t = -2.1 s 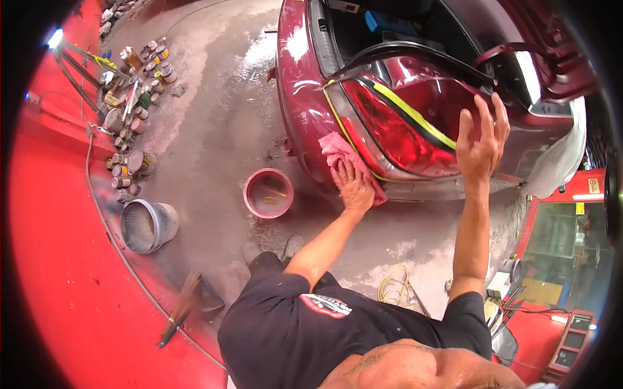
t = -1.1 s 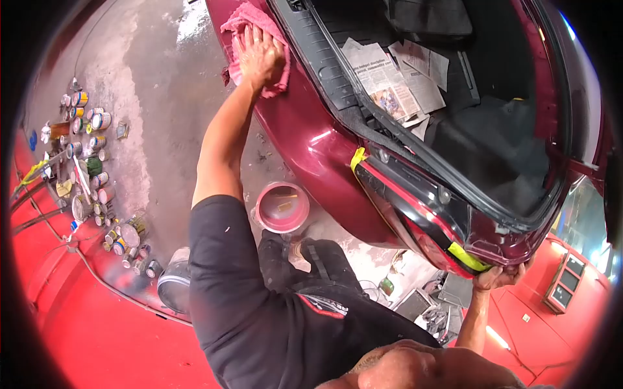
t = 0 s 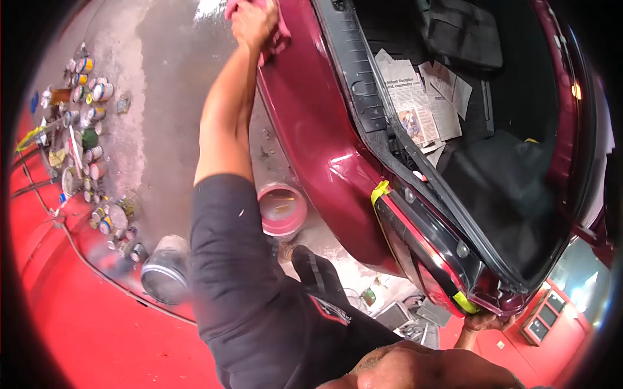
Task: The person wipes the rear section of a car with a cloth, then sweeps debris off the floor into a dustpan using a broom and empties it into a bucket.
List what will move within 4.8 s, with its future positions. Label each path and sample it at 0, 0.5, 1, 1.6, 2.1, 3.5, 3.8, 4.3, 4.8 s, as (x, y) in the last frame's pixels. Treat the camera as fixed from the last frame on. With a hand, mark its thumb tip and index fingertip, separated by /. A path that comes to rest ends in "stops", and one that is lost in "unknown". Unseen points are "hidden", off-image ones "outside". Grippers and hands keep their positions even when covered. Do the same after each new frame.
pink cloth: (265, 25) (294, 166) (350, 249) (309, 203) (373, 247) (434, 265) (419, 247) (429, 215) (429, 262)
left hand: outside/(247, 6) (302, 156)/(289, 148) (341, 233)/(345, 227) (312, 196)/(314, 181) (362, 251)/(361, 239) (467, 329)/(478, 324) (469, 310)/(490, 309) (468, 303)/(490, 299) (470, 306)/(491, 302)
right hand: (489, 310)/(508, 308) (493, 305)/(513, 303) (485, 316)/(511, 310) (488, 309)/(511, 313) (477, 318)/(506, 324) (445, 266)/(434, 256) (427, 247)/(419, 238) (436, 216)/(426, 204) (421, 276)/(433, 264)

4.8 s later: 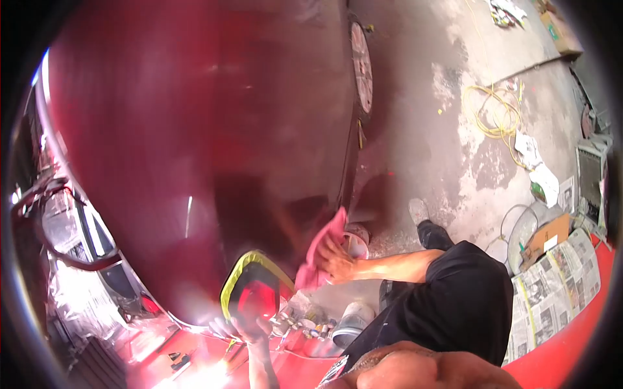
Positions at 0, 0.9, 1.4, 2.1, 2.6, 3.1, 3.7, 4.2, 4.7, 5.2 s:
pink cloth: (321, 250) (304, 197) (287, 345) (220, 275) (181, 248) (160, 232) (160, 232) (144, 221) (157, 230) (189, 243)
left hand: (256, 319)/(231, 316) (251, 323)/(230, 320) (328, 349)/(313, 347) (288, 337)/(288, 332) (258, 334)/(263, 334) (192, 305)/(195, 306) (160, 254)/(164, 252) (134, 222)/(132, 218) (121, 236)/(113, 234) (125, 228)/(116, 224)
right hand: (327, 270)/(312, 255) (295, 218)/(291, 202) (292, 347)/(275, 342) (230, 278)/(209, 274) (188, 256)/(177, 243) (162, 234)/(158, 229) (158, 229)/(159, 229) (138, 215)/(142, 217) (155, 229)/(161, 233) (188, 241)/(190, 244)

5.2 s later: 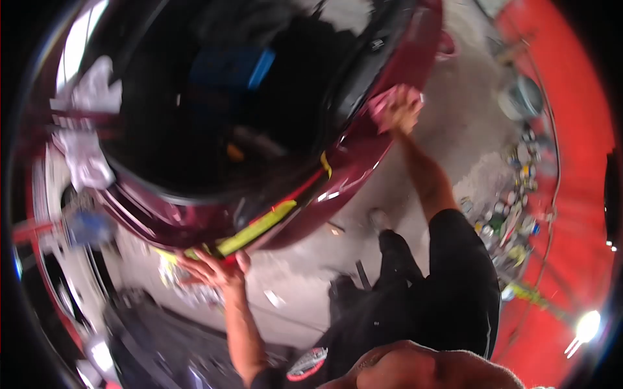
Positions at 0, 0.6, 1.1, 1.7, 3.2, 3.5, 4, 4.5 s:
pink cloth: (394, 107) (337, 193) (319, 306) (256, 267) (207, 206) (245, 212) (217, 247) (126, 207)
left hand: (239, 249)/(191, 247) (237, 248)/(199, 238) (319, 300)/(330, 280) (249, 257)/(239, 264) (201, 203)/(203, 199) (239, 207)/(242, 204) (214, 243)/(213, 246) (130, 210)/(120, 203)
right hand: (389, 101)/(397, 88) (338, 185)/(338, 168) (349, 346)/(336, 348) (148, 293)/(126, 295) (148, 245)/(129, 232) (144, 238)/(127, 227) (145, 248)/(129, 234) (151, 244)/(130, 231)

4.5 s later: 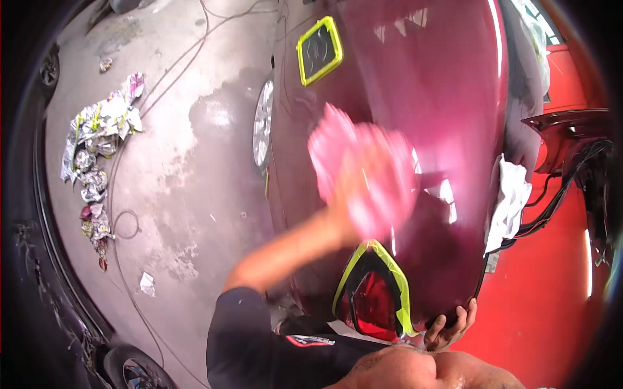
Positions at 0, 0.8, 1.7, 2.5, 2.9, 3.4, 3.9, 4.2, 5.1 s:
pink cloth: (362, 170) (282, 249) (381, 369) (314, 329) (372, 306) (369, 323) (406, 307) (406, 304) (445, 277)
left hand: (389, 211)/(396, 186) (290, 245)/(279, 242) (372, 373)/(387, 361) (428, 343)/(450, 330) (431, 329)/(449, 319) (433, 330)/(451, 319) (431, 336)/(451, 325) (433, 334)/(448, 322) (439, 336)/(455, 322)
right hand: (443, 317)/(462, 306) (448, 317)/(464, 307) (385, 369)/(384, 357) (328, 323)/(321, 320) (380, 308)/(375, 304) (383, 315)/(378, 309) (408, 303)/(411, 306) (406, 300)/(411, 298) (447, 270)/(451, 269)

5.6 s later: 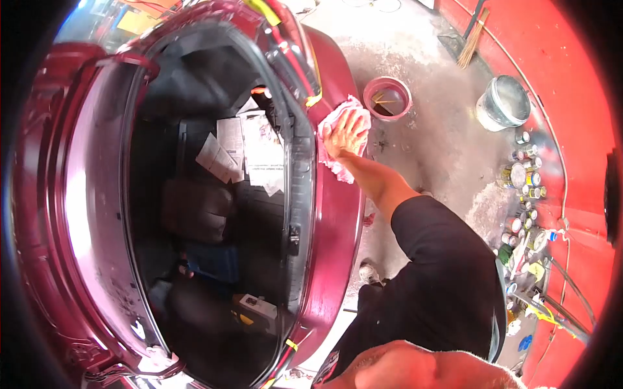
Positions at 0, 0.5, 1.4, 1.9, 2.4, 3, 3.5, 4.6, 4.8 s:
pink cloth: (344, 136) (425, 179) (428, 61) (457, 20) outside (450, 12) outside outside hidden
left hand: (272, 375)/(251, 377) (363, 241)/(355, 234) outside outside outside outside (316, 22)/(305, 31) (455, 2)/(460, 9) (465, 12)/(467, 17)
right hand: (328, 126)/(349, 111) (424, 169)/(428, 169) (427, 48)/(427, 46) (450, 11)/(451, 13) outside (445, 2)/(445, 4) outside outside outside

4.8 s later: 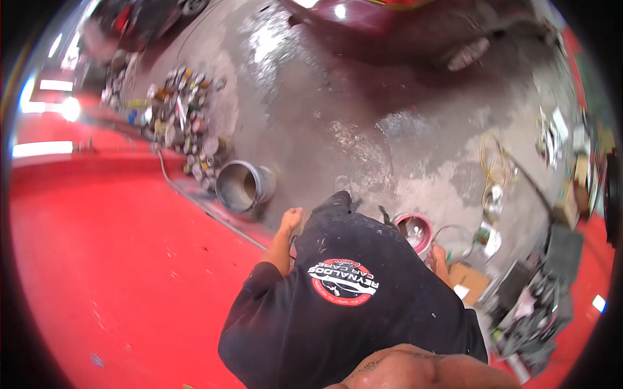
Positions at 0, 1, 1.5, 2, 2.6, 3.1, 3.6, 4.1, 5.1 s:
stick broom: (302, 244) (302, 244) (309, 244) (317, 247) (330, 190) (367, 154) (359, 157) (369, 129) (327, 75)
dark long-handled dustpan: (325, 238) (325, 238) (325, 238) (325, 238) (325, 238) (325, 238) (311, 239) (293, 157) (287, 95)
left hand: (301, 209)/(300, 212) (290, 272)/(296, 279) (295, 246)/(294, 248) (302, 265)/(301, 266) (300, 209)/(305, 211) (309, 263)/(301, 270) (275, 241)/(269, 243) (256, 145)/(251, 145) (268, 50)/(265, 51)
right hand: (432, 243)/(430, 244) (377, 138)/(382, 135) (359, 164)/(366, 158) (366, 181)/(373, 174) (296, 207)/(308, 211) (349, 170)/(354, 165) (352, 165)/(356, 156) (362, 125)/(369, 120) (329, 85)/(329, 76)

